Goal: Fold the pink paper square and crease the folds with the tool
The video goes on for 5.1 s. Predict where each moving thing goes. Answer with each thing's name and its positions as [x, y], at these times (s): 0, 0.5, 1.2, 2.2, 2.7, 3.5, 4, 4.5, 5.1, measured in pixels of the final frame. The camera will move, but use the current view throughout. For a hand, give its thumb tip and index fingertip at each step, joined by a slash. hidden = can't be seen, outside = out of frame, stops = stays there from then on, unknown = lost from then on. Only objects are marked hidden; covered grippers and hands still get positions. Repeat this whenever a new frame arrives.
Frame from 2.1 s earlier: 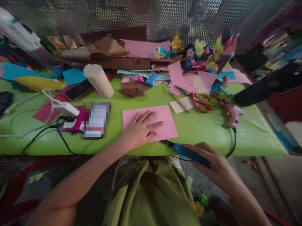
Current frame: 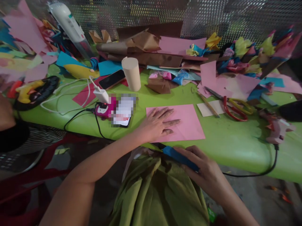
blue utility knife: [177, 156] [213, 141] [227, 86] hidden hidden hidden hidden hidden hidden
pink paper sheet: [176, 123] [171, 123] [172, 119] [167, 94] [171, 103] [170, 122] [172, 119] stops
pink paper sheet: hidden hidden [192, 126] [215, 76] [217, 81] stops
left hand: [173, 132]/[181, 120] [174, 129]/[180, 115] [164, 117]/[161, 107] [156, 90]/[150, 93] [171, 115]/[166, 113] [170, 139]/[173, 140] [168, 124]/[166, 128] stops
right hand: [186, 163]/[175, 150] [221, 150]/[213, 133] [230, 95]/[229, 85] [251, 67]/[248, 69] [199, 135]/[186, 118] [201, 137]/[191, 132] [205, 131]/[201, 123] [207, 134]/[200, 123] [208, 138]/[201, 125]

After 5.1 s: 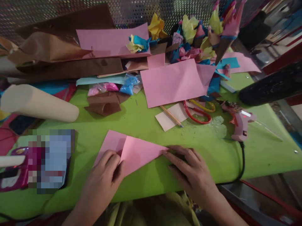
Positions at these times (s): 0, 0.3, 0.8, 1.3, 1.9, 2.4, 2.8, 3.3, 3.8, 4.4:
pink paper sheet: [128, 153] [128, 152] [129, 154] [128, 154] [128, 156] [127, 154] [125, 153] [124, 153] [125, 151] [113, 155]
left hand: [120, 162]/[121, 170] [120, 161]/[120, 169] [120, 161]/[121, 170] [119, 162]/[119, 170] [121, 161]/[124, 155] [124, 163]/[137, 152] [136, 178]/[142, 155] [143, 184]/[149, 161] [142, 182]/[149, 161] [124, 188]/[132, 167]
right hand: [174, 165]/[162, 152] [173, 165]/[162, 152] [174, 166]/[162, 153] [174, 166]/[163, 153] [173, 166]/[163, 154] [173, 166]/[162, 154] [172, 164]/[162, 154] [171, 170]/[161, 155] [165, 177]/[155, 160] [167, 175]/[162, 155]

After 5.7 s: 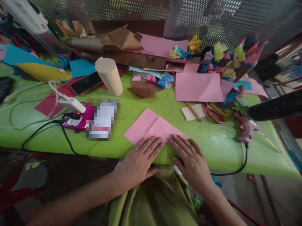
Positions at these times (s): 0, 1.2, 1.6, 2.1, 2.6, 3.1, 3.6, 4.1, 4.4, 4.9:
pink paper sheet: [153, 129] [160, 133] [167, 137] [171, 154] [177, 133] [176, 128] [170, 117] [175, 116] [173, 115] [171, 115]
left hand: [162, 170]/[164, 143] [144, 151]/[145, 142] [158, 142]/[160, 143] [166, 150]/[171, 145] [157, 110]/[151, 92] [170, 126]/[166, 123] [168, 126]/[167, 123] [168, 129]/[169, 123] [170, 128]/[167, 124] [171, 129]/[167, 122]
right hand: [174, 155]/[169, 140] [180, 164]/[173, 157] [167, 206]/[157, 176] [195, 143]/[188, 130] [204, 142]/[192, 131] [194, 135]/[193, 128] [190, 131]/[189, 130] [189, 124]/[192, 122] [187, 126]/[192, 121] [176, 130]/[174, 128]

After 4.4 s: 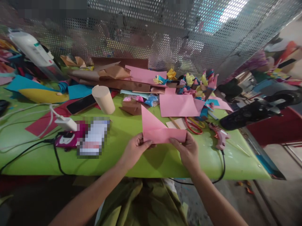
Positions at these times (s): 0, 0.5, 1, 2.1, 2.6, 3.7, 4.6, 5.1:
pink paper sheet: [158, 130] [156, 130] [152, 129] [153, 136] [150, 140] stops
left hand: [155, 141]/[154, 138] [155, 141]/[154, 136] [152, 141]/[149, 136] [148, 141]/[144, 132] [155, 172]/[162, 151] [140, 175]/[147, 153] [148, 150]/[154, 136] [145, 148]/[156, 136]
right hand: [170, 139]/[175, 134] [160, 143]/[159, 141] [179, 140]/[178, 144] [174, 143]/[179, 152] [167, 146]/[172, 152] [164, 168]/[161, 150] [199, 119]/[197, 118] [190, 112]/[189, 109]

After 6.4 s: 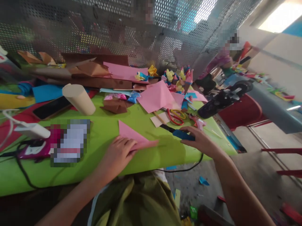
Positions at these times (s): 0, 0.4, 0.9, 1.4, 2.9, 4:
blue utility knife: [180, 134] [173, 144] [172, 148] [170, 149] [163, 156] [155, 156]
pink paper sheet: [134, 137] [135, 138] [138, 140] [136, 139] [138, 140] [141, 140]
left hand: [133, 150]/[137, 147] [134, 151]/[136, 148] [132, 142]/[140, 131] [148, 162]/[154, 144] [137, 151]/[146, 140] [132, 145]/[141, 135]
right hand: [180, 140]/[178, 131] [175, 148]/[170, 141] [176, 149]/[168, 143] [176, 152]/[168, 145] [170, 160]/[162, 151] [162, 160]/[155, 151]

